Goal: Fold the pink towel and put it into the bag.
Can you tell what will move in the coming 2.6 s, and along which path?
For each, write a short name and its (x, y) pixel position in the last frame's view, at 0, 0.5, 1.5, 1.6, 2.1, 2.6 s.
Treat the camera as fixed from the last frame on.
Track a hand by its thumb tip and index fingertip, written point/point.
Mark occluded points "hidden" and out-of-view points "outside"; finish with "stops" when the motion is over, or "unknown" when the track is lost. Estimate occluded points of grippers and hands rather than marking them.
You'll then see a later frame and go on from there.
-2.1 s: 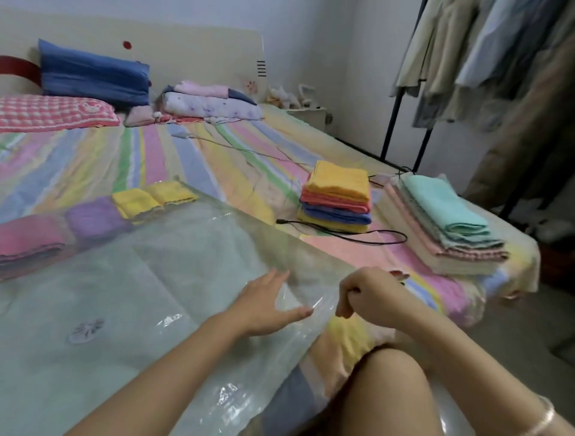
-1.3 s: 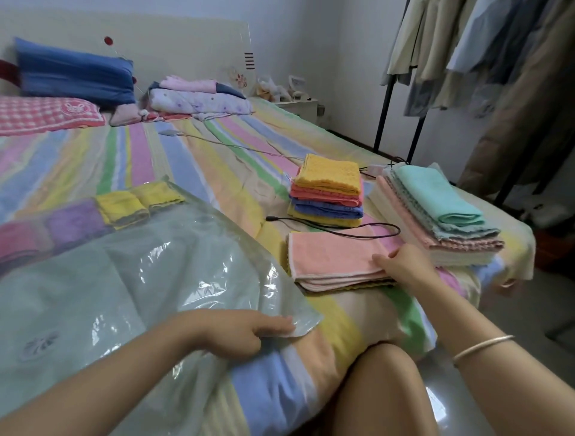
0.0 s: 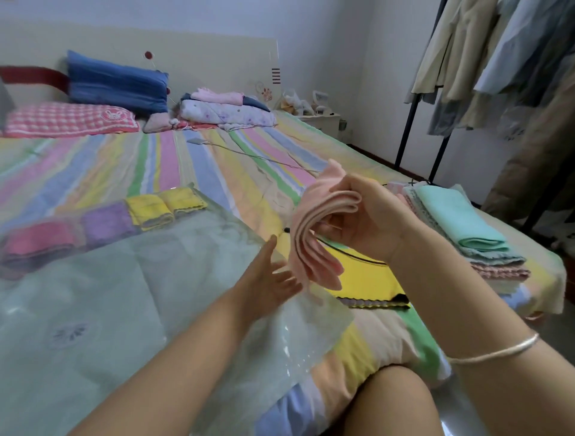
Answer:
clear plastic vacuum bag: (144, 301) (144, 301) (144, 301) (144, 301) (144, 301) (157, 306)
light pink towel with white trim: (316, 225) (190, 325) (160, 339) (166, 345) (224, 340) (264, 339)
left hand: (281, 236)/(298, 257) (143, 337)/(160, 329) (141, 329)/(146, 307) (154, 331)/(166, 298) (172, 349)/(187, 337) outside/(215, 392)
right hand: (330, 185)/(318, 191) (236, 306)/(229, 313) (188, 308)/(207, 291) (177, 305)/(199, 304) (214, 328)/(214, 320) (260, 319)/(253, 325)

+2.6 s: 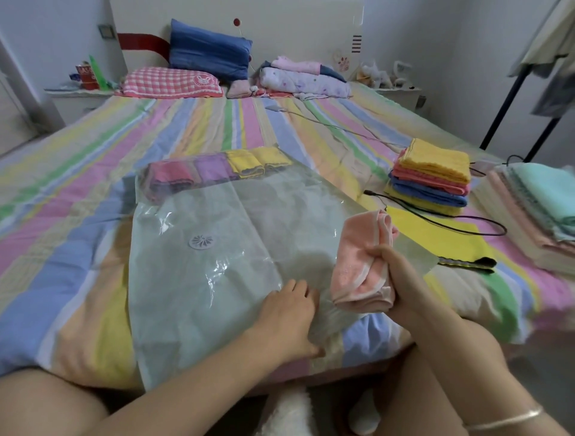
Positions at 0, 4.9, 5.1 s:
clear plastic vacuum bag: (254, 238) (245, 215) (254, 234)
light pink towel with white trim: (364, 263) (209, 166) (209, 166)
left hand: (324, 343)/(312, 300) (154, 188)/(143, 179) (197, 188)/(193, 168)
right hand: (361, 247)/(351, 253) (211, 179)/(221, 181) (235, 208)/(236, 201)

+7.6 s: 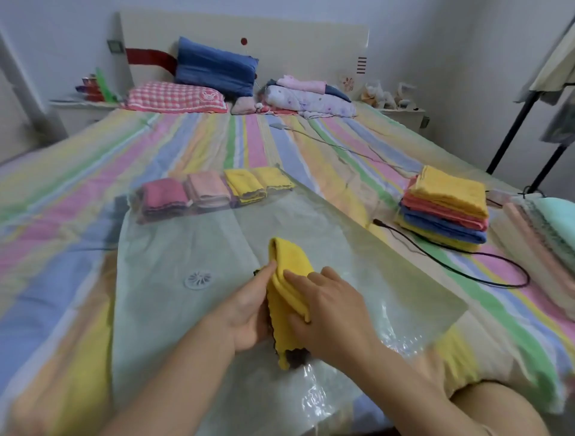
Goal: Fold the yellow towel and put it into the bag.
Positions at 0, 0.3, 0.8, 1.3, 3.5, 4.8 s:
clear plastic vacuum bag: (256, 270) (256, 270) (256, 270) (253, 270) (254, 258) (240, 234)
yellow towel with dark scalloped edge: (289, 301) (273, 304) (328, 309) (390, 285) (254, 208) (237, 183)
left hand: (278, 260)/(304, 285) (269, 275)/(281, 285) (291, 249)/(335, 272) (353, 373)/(340, 346) (246, 184)/(241, 184) (218, 193)/(214, 176)
right hand: (291, 309)/(282, 276) (272, 314)/(262, 297) (288, 310)/(331, 278) (395, 315)/(413, 288) (246, 196)/(255, 194) (238, 183)/(232, 181)

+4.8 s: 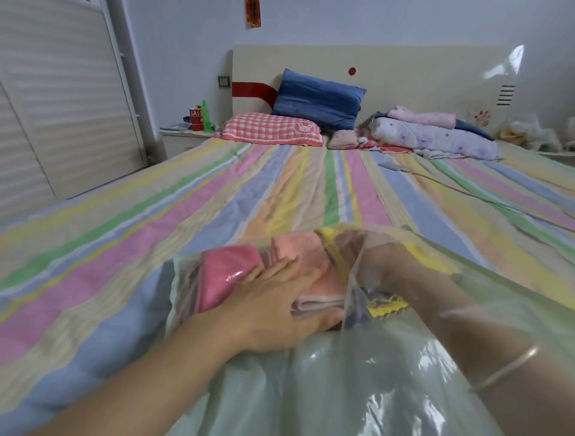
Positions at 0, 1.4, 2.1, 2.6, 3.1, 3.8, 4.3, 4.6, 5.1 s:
clear plastic vacuum bag: (355, 373) outside stops
left hand: (342, 319)/(325, 258) outside unknown

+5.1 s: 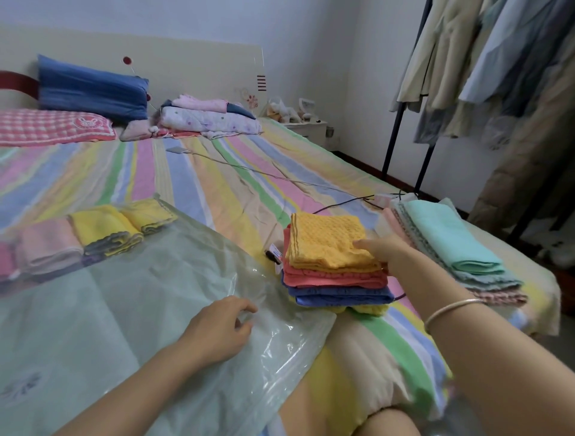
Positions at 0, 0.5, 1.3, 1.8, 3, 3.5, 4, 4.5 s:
clear plastic vacuum bag: (126, 328) (126, 328) (126, 328) (97, 351) (86, 363) (85, 344) (54, 371) (112, 369)
golden yellow textured towel: (331, 241) (306, 233) (315, 227) (226, 319) (212, 375) (164, 432) (170, 423) (45, 355)
left hand: (252, 318)/(259, 305) (247, 321)/(258, 320) (223, 364)/(225, 364) outside/(213, 418) outside (88, 433)/outside outside/(70, 428) outside
right hand: (351, 241)/(372, 248) (328, 216)/(324, 206) (315, 238)/(327, 220) (234, 360)/(240, 327) (195, 408)/(199, 377) outside (103, 402)/(123, 361) (7, 347)/(33, 332)

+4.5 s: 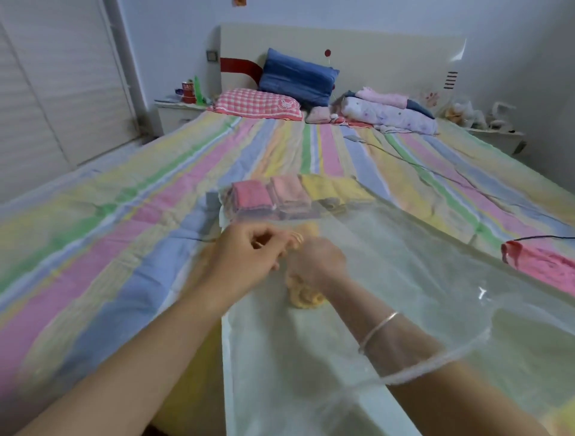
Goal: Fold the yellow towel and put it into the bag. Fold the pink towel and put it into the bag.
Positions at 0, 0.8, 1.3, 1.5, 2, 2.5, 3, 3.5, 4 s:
clear plastic vacuum bag: (364, 301) (331, 260) (333, 262) (334, 262) (330, 265) (338, 283) stops
golden yellow textured towel: (305, 270) (261, 243) (259, 241) (260, 244) (266, 248) (263, 246) stops
coral pink towel with rabbit print: (541, 266) (541, 266) (541, 266) (541, 266) (541, 266) (541, 266) (541, 266) (541, 266) (568, 288)
left hand: (289, 230)/(293, 242) (231, 276)/(215, 288) (231, 277)/(213, 289) (227, 285)/(213, 296) (228, 286)/(218, 303) (227, 280)/(211, 287) (371, 290)/(375, 285) (476, 349)/(482, 358) (500, 383)/(514, 404)
right hand: (294, 255)/(301, 251) (250, 244)/(270, 235) (265, 236)/(262, 227) (244, 255)/(253, 234) (242, 240)/(241, 226) (246, 252)/(249, 232) (387, 346)/(371, 329) outside/(574, 348) outside

